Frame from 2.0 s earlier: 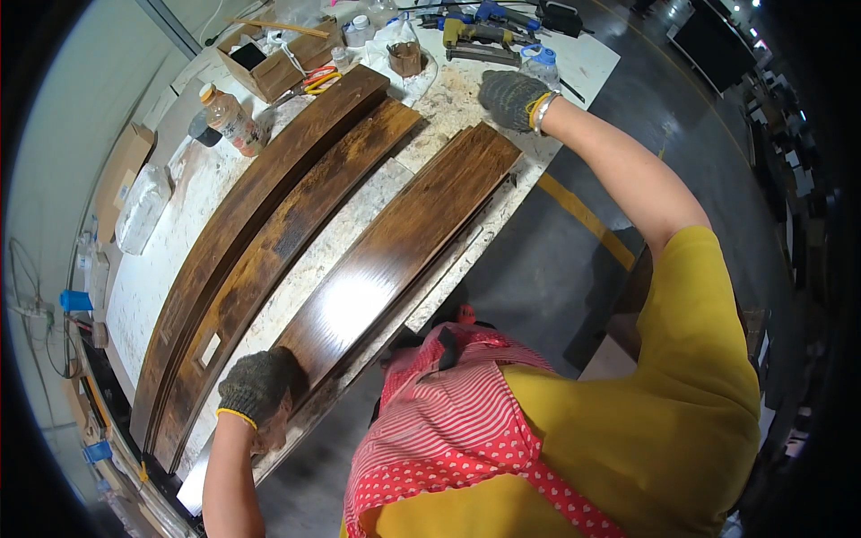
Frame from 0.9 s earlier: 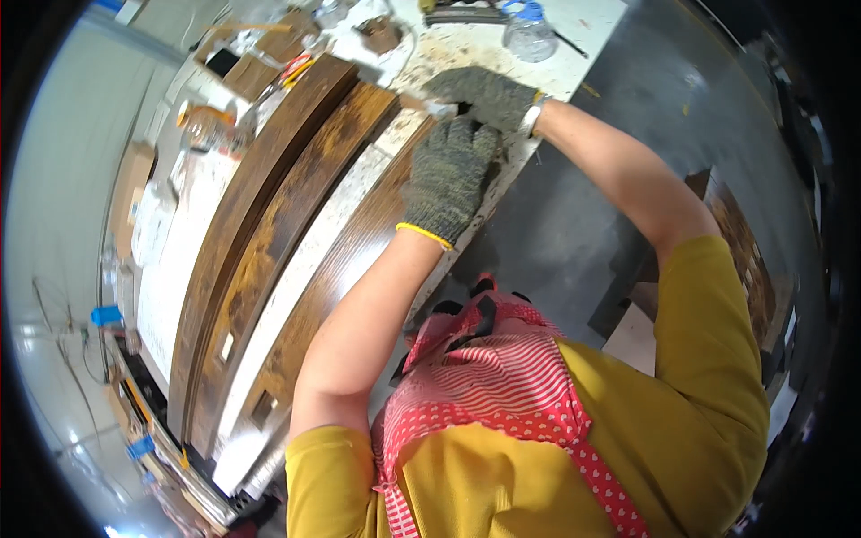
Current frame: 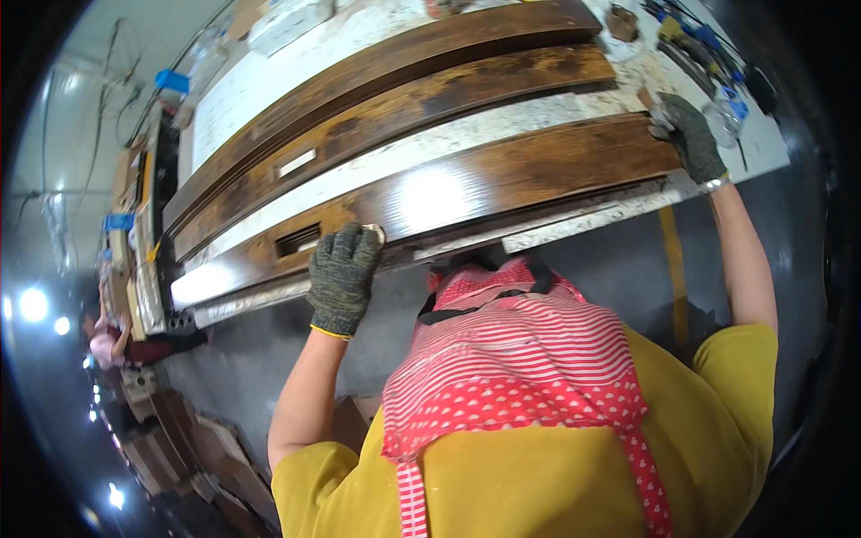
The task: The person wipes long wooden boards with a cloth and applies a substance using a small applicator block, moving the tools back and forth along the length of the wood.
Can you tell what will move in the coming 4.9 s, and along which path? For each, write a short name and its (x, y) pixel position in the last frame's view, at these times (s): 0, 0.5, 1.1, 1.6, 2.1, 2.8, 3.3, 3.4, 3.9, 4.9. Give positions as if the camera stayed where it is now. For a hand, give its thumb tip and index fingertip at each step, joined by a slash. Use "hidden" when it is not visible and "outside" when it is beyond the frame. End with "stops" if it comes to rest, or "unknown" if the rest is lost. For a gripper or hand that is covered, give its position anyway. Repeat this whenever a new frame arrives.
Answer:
stained white cloth: (374, 234) (389, 223) (305, 250) (227, 284) (195, 295) (177, 327) (189, 287) (202, 282) (209, 280) (362, 218)
small applicator block: (652, 108) (587, 109) (543, 111) (598, 103) (624, 97) (624, 103) (624, 102) (619, 104) (609, 105) (558, 103)
left hand: (364, 255)/(368, 234) (389, 251)/(391, 224) (315, 285)/(308, 253) (239, 301)/(225, 282) (206, 308)/(194, 294) (164, 330)/(166, 321) (193, 290)/(187, 291) (206, 289)/(200, 286) (217, 287)/(212, 281) (357, 237)/(351, 225)
right hand: (674, 106)/(661, 94) (602, 113)/(592, 101) (564, 116)/(558, 102) (611, 117)/(608, 102) (634, 113)/(632, 93) (631, 121)/(631, 99) (638, 111)/(630, 99) (630, 119)/(627, 101) (618, 122)/(618, 102) (579, 112)/(566, 99)

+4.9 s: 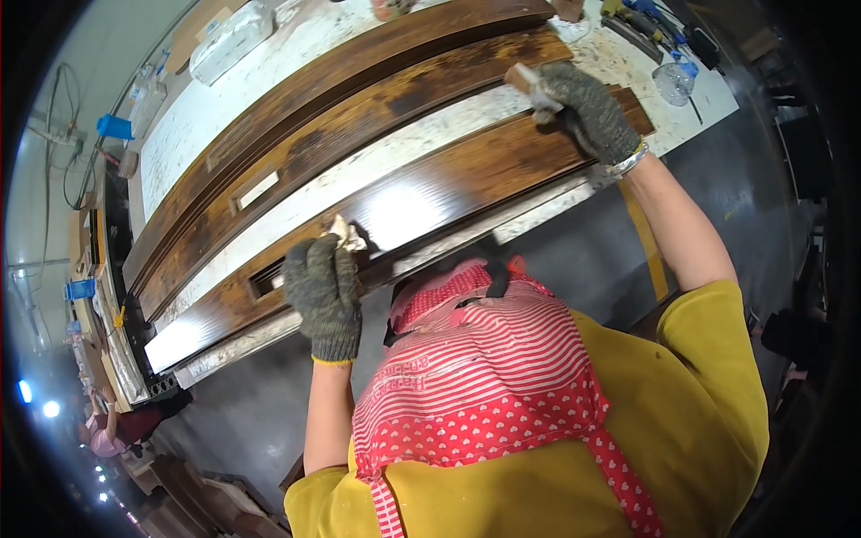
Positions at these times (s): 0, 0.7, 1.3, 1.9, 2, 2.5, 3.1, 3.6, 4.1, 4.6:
stained white cloth: (346, 235) (498, 188) (640, 110) (646, 147) (650, 148) (657, 131) (664, 112) (177, 112) hidden hidden
small applicator block: (530, 86) (650, 78) (689, 119) (430, 198) (432, 198) hidden hidden (462, 164) (525, 121) (563, 81)
long stained wooden board with a slot: (282, 102) (282, 102) (282, 102) (282, 102) (282, 102) (282, 102) (282, 102) (282, 102) (259, 128) (252, 111)
left hand: (344, 256)/(335, 245) (489, 193)/(485, 177) (638, 95)/(638, 83) (626, 145)/(641, 145) (633, 137)/(644, 136) (647, 124)/(656, 125) (655, 109)/(643, 96) (159, 91)/(168, 83) (246, 170)/(234, 166) (207, 162)/(209, 161)
right hand: (553, 92)/(536, 82) (645, 85)/(641, 68) (696, 118)/(684, 110) (442, 210)/(441, 197) (447, 206)/(441, 198) (454, 183)/(447, 180) (456, 168)/(440, 170) (482, 161)/(460, 161) (547, 115)/(520, 102) (596, 97)/(567, 68)

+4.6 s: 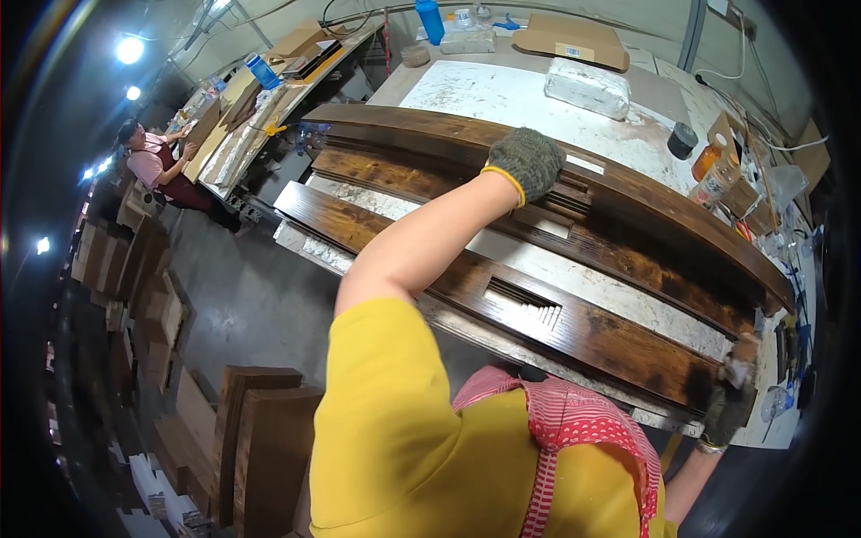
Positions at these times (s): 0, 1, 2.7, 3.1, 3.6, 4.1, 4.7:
small applicator block: (741, 360) (710, 353) (762, 369) (777, 321) (778, 294) (775, 309) (778, 309)
long stained wooden board with a slot: (572, 160) (571, 316) (737, 377) stops
left hand: (545, 167)/(542, 165) (489, 324)/(520, 263) (773, 285)/(766, 269) (770, 267)/(765, 272) (770, 267)/(768, 268) (767, 280)/(765, 283) (765, 280)/(762, 285)
right hand: (746, 384)/(748, 354) (698, 367)/(709, 350) (762, 376)/(761, 367) (776, 327)/(774, 321) (774, 300)/(780, 292) (782, 311)/(778, 302) (783, 307)/(782, 304)

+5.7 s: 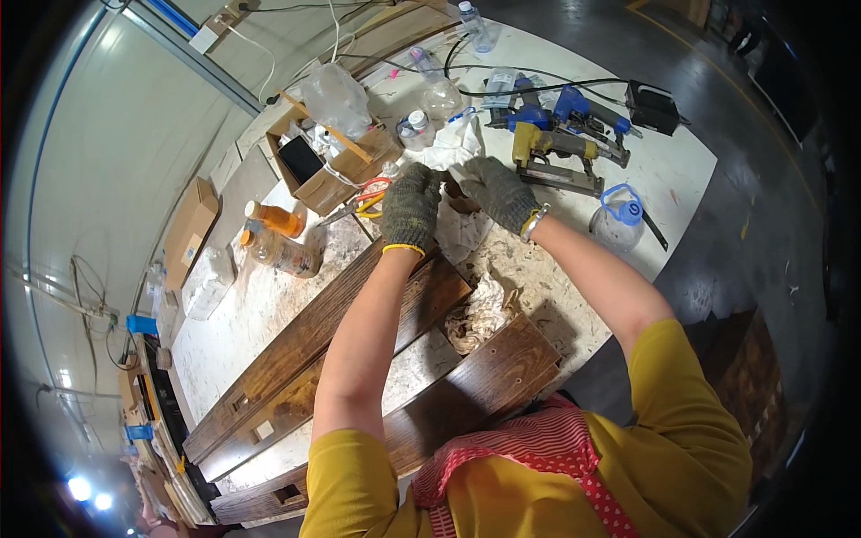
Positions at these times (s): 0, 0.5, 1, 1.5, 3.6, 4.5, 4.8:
stained white cloth: (480, 313) (480, 313) (480, 313) (446, 280) (309, 447) (256, 453) (231, 485)
small applicator block: (465, 174) (475, 178) (566, 263) (554, 297) (527, 387) (401, 470) (362, 485)
long stained wooden board with a slot: (401, 433) (401, 433) (401, 433) (401, 433) (355, 456) (313, 483) (320, 456)
left hand: (436, 181)/(429, 183) (447, 176)/(438, 177) (462, 323)/(484, 281) (410, 264)/(406, 257) (311, 449)/(303, 439) (250, 457)/(236, 443) (230, 482)/(223, 476)
right hand: (462, 181)/(470, 170) (478, 187)/(477, 180) (571, 270)/(557, 251) (572, 310)/(555, 280) (523, 400)/(533, 378) (399, 476)/(401, 466) (363, 492)/(360, 484)

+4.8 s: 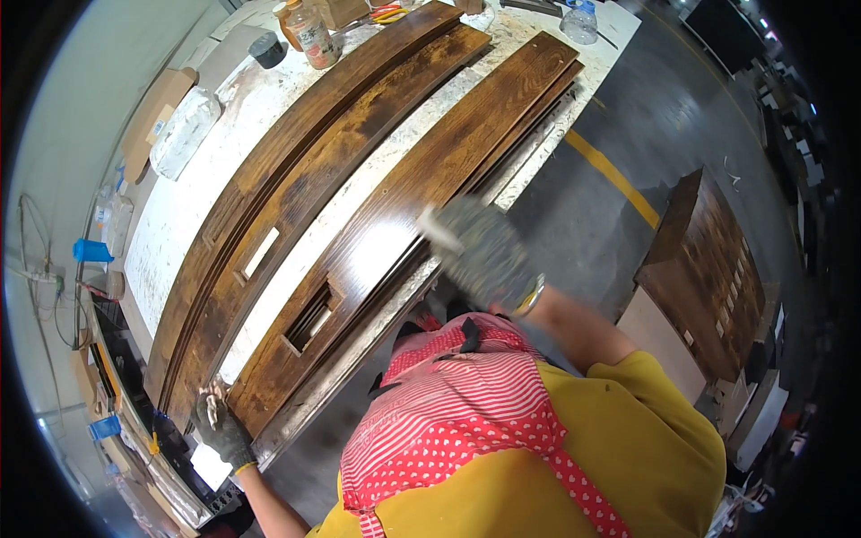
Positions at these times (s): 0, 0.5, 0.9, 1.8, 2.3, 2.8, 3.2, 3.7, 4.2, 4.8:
stained white cloth: (211, 401) (209, 391) (211, 386) (199, 413) (197, 407) (198, 410) (195, 415) (194, 473) (207, 474) (209, 471)
small applicator block: (436, 227) (445, 220) (477, 178) (292, 401) (297, 392) (271, 417) (247, 446) (236, 465) stops
long stained wooden board with a slot: (343, 269) (333, 279) (331, 274) (309, 298) (306, 296) (309, 299) (299, 309) (313, 304) stops
left hand: (210, 399)/(198, 393) (212, 395)/(202, 391) (212, 393)/(202, 386) (201, 423)/(194, 416) (199, 415)/(189, 409) (198, 414)/(191, 407) (184, 419)/(178, 411) (197, 472)/(186, 458) (213, 476)/(197, 454) (212, 467)/(199, 451)
right hand: (437, 246)/(435, 222) (439, 241)/(440, 215) (465, 198)/(471, 171) (307, 407)/(296, 389) (311, 401)/(296, 383) (283, 427)/(274, 413) (265, 456)/(250, 442) (250, 470)/(238, 460) (248, 471)/(235, 461) (243, 473)/(232, 459)

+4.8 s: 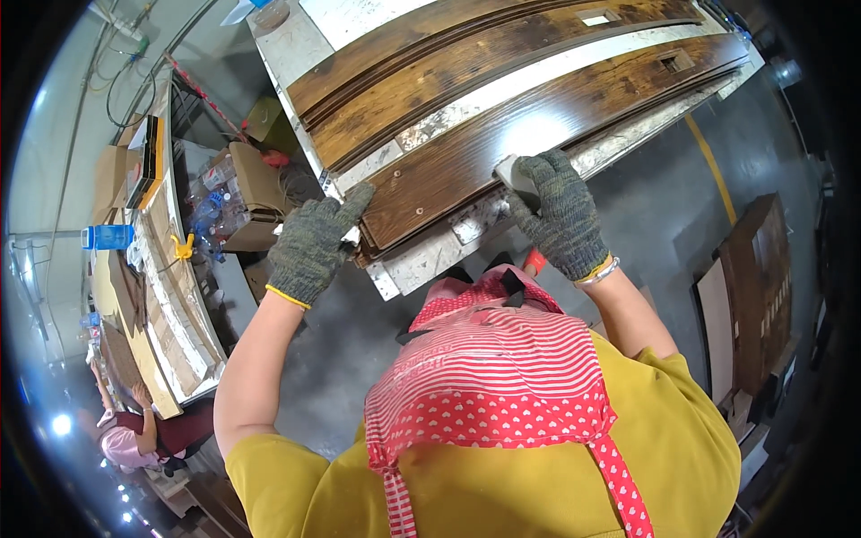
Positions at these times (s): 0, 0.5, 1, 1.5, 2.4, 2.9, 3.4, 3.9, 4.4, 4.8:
stained white cloth: (350, 238) (338, 237) (461, 263) (473, 241) (463, 233) (449, 261) (463, 183) (459, 197) (566, 133) (579, 133)
small applicator block: (513, 174) (369, 261) (356, 201) (341, 187) (440, 121) (514, 92) (511, 69) (569, 70) (630, 32) (642, 44)
long stained wooden board with a slot: (646, 67) (646, 67) (646, 67) (646, 67) (646, 67) (646, 67) (646, 67) (653, 62) (630, 68) (624, 76)
left hand: (347, 241)/(366, 187) (331, 238)/(339, 184) (466, 272)/(457, 236) (472, 237)/(448, 219) (468, 243)/(448, 220) (455, 245)/(431, 224) (469, 167)/(441, 170) (461, 173)/(431, 174) (569, 111)/(538, 113) (583, 115)/(550, 117)
right hand: (507, 205)/(510, 168) (397, 283)/(385, 255) (381, 190)/(357, 191) (355, 167)/(344, 177) (459, 125)/(455, 122) (533, 95)/(532, 93) (527, 74)/(516, 71) (579, 76)/(573, 73) (636, 39)/(634, 39) (647, 49)/(643, 47)

